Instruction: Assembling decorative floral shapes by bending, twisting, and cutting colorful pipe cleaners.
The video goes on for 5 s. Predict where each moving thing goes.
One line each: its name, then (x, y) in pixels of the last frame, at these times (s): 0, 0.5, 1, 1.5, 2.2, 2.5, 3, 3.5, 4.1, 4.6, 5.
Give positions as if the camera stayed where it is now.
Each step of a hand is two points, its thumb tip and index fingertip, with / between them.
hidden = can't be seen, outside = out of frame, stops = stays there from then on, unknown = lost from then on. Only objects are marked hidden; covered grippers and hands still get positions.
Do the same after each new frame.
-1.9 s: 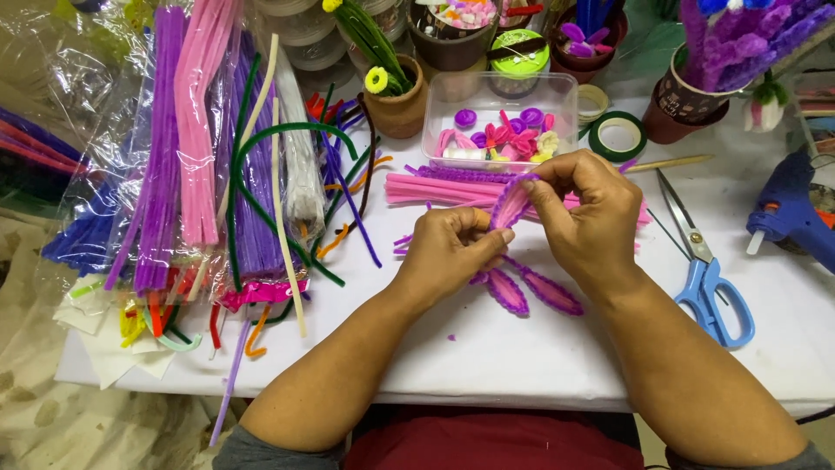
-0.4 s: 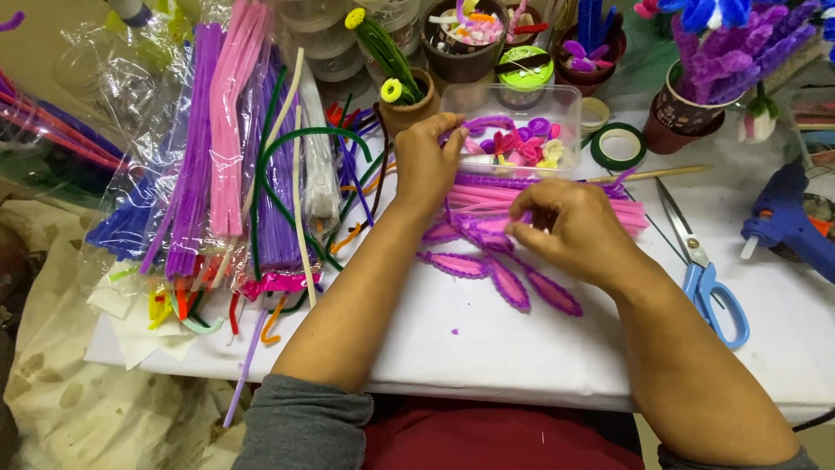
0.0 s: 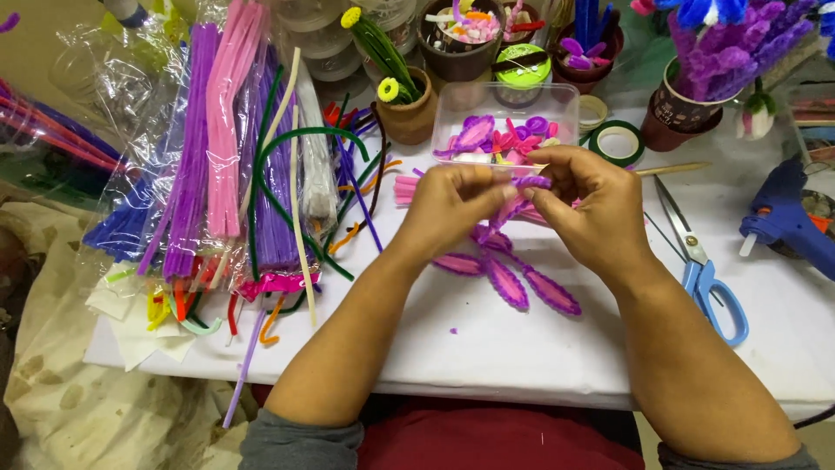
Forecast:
pink and purple pipe cleaner petal: (519, 195) (511, 198) (504, 190) (496, 197) (497, 202) (502, 211) (499, 205) (504, 214) (505, 206) (505, 215) (508, 219)
left hand: (518, 197)/(516, 185) (500, 194)/(491, 176) (501, 194)/(502, 189) (503, 201)/(505, 198) (508, 209)/(511, 209) (503, 211)/(509, 215) (509, 209)/(505, 208) (500, 214)/(503, 219) (505, 216)/(502, 213) (500, 226)/(495, 222) (503, 229)/(500, 225)
right hand: (532, 191)/(531, 155) (515, 191)/(513, 186) (511, 190)/(512, 179) (509, 202)/(508, 205) (500, 216)/(502, 219) (511, 219)/(511, 222) (498, 222)/(501, 223) (508, 227)/(509, 226) (491, 229)/(502, 226) (501, 238)/(508, 229) (507, 229)/(509, 227)

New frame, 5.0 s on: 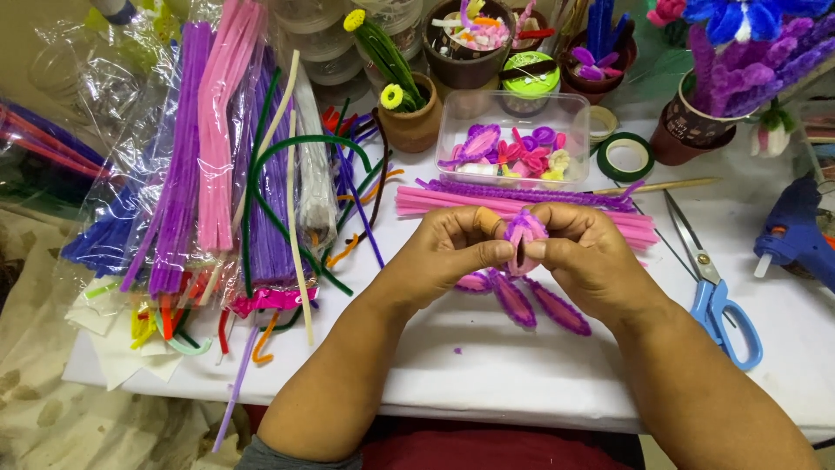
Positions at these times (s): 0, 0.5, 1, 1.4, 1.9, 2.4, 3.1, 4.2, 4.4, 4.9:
pink and purple pipe cleaner petal: (523, 240) (524, 243) (523, 244) (524, 239) (532, 224) (527, 217) (521, 203) (518, 205) stops
left hand: (518, 251)/(514, 246) (520, 246)/(519, 244) (516, 241)/(514, 245) (526, 254)/(519, 245) (531, 265)/(528, 233) (512, 239)/(511, 213) (509, 209)/(519, 198) (511, 222)/(516, 210) (516, 226)/(521, 212) (508, 215)/(521, 218)
right hand: (522, 251)/(524, 248) (515, 238)/(517, 238) (521, 238)/(518, 240) (530, 218)/(524, 224) (547, 193)/(538, 202) (555, 196)/(546, 206) (553, 197)/(552, 187) (524, 213)/(527, 217) (524, 211)/(529, 218) (515, 208)/(518, 219)

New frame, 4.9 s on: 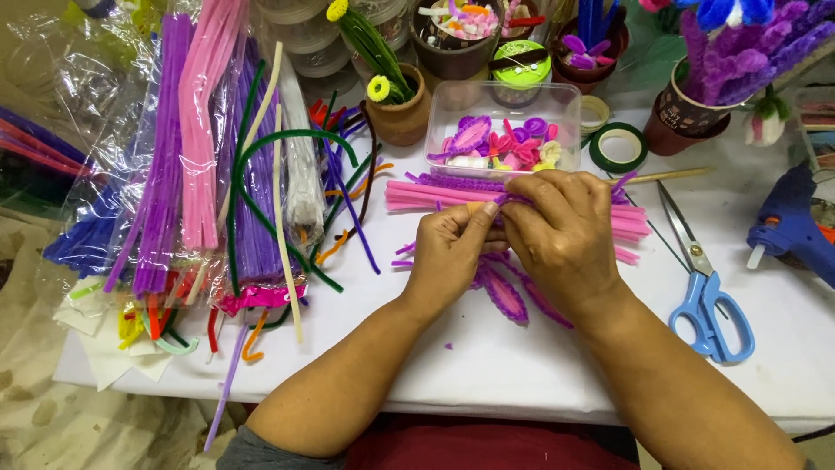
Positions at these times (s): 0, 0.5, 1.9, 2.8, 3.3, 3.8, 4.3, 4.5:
pink and purple pipe cleaner petal: (504, 200) (501, 203) (494, 195) (493, 197) (479, 197) (474, 199) (496, 199) (513, 205)
left hand: (498, 206)/(511, 209) (494, 207)/(507, 225) (479, 189)/(480, 180) (484, 191)/(487, 171) (464, 181)/(467, 176) (490, 197)/(483, 180) (509, 220)/(487, 173) (520, 233)/(505, 187)
right hand: (504, 199)/(507, 210) (505, 197)/(507, 214) (498, 209)/(502, 175) (492, 211)/(491, 181) (489, 212)/(501, 177) (500, 212)/(505, 200) (494, 210)/(514, 175) (512, 198)/(517, 186)

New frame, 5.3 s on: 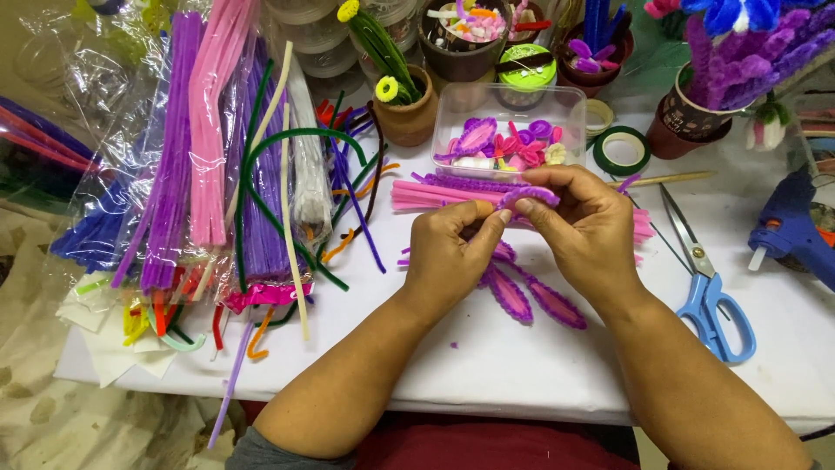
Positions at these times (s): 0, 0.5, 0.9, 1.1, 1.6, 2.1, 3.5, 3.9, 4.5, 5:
pink and purple pipe cleaner petal: (527, 197) (530, 203) (512, 191) (518, 198) (517, 193) (514, 198) (529, 122) stops
pink and purple pipe cleaner petal: (557, 305) (557, 305) (557, 305) (557, 305) (557, 305) (557, 305) (557, 305) (556, 304) (525, 193) (549, 208)
left hand: (507, 214)/(506, 220) (504, 210)/(501, 213) (485, 199)/(485, 191) (520, 226)/(503, 185) (516, 212)/(514, 204) (523, 215)/(517, 216) (490, 234)/(504, 218) outside (522, 353)/(529, 335) (516, 219)/(512, 202)
right hand: (504, 204)/(514, 183) (520, 202)/(517, 195) (538, 200)/(529, 170) (548, 191)/(541, 166) (530, 202)/(531, 162) (527, 212)/(536, 169) (558, 159)/(577, 118) (546, 300)/(558, 284) (542, 208)/(531, 196) (522, 222)/(521, 175)

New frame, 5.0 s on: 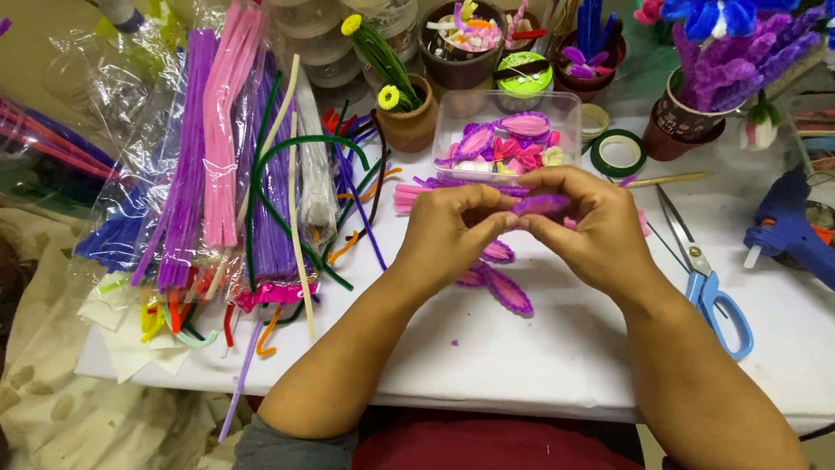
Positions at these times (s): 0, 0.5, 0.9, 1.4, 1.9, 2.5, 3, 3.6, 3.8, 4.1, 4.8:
pink and purple pipe cleaner petal: (539, 205) (533, 186) (526, 193) (520, 195) (507, 203) (502, 203) (492, 207) (491, 210) (494, 211) (494, 214) (507, 206)
left hand: (513, 218)/(510, 202) (517, 217)/(515, 207) (519, 216)/(519, 219) (510, 204)/(514, 202) (504, 206)/(505, 206) (517, 216)/(513, 210) (512, 216)/(511, 217) (514, 218)/(509, 219) (513, 219)/(508, 221) (514, 221)/(510, 226) (509, 212)/(513, 214)
right hand: (519, 221)/(517, 176) (524, 194)/(540, 165) (504, 207)/(510, 197) (502, 215)/(509, 212) (516, 211)/(518, 215) (506, 218)/(515, 220) (513, 213)/(513, 218) (505, 231)/(513, 227) (503, 231)/(510, 231) (504, 235)/(513, 233) (514, 224)/(517, 219)

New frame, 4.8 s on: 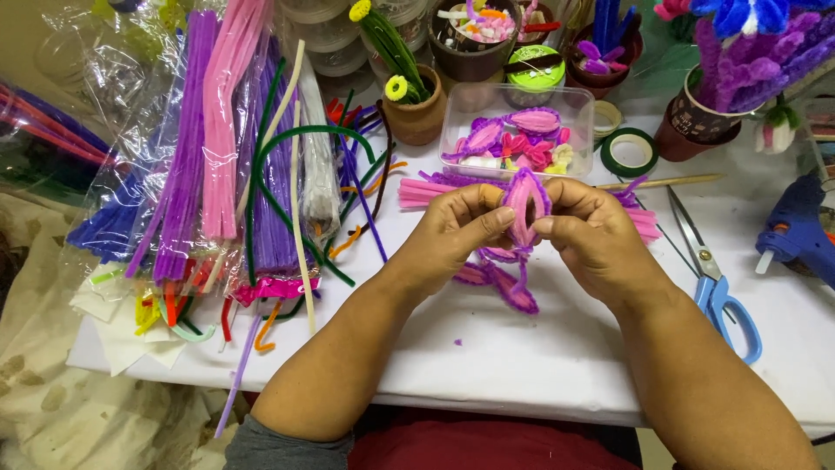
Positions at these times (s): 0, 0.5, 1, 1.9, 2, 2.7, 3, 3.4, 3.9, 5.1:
pink and purple pipe cleaner petal: (526, 206) (530, 208) (535, 212) (536, 214) (537, 215) (534, 205) (539, 212) (542, 211) (529, 198) (543, 197)
left hand: (520, 211)/(524, 214) (526, 217)/(524, 219) (529, 230)/(523, 224) (534, 234)/(530, 228) (528, 231)/(524, 225) (535, 230)/(530, 223) (534, 236)/(532, 232) (534, 228)/(533, 226) (522, 212)/(523, 211) (534, 222)/(531, 220)
right hand: (525, 224)/(528, 219) (522, 223)/(526, 220) (525, 224)/(531, 223) (522, 226)/(531, 230) (525, 227)/(533, 231) (542, 192)/(538, 199) (546, 184)/(543, 198) (552, 180)/(548, 197) (531, 208)/(530, 208) (538, 192)/(537, 200)

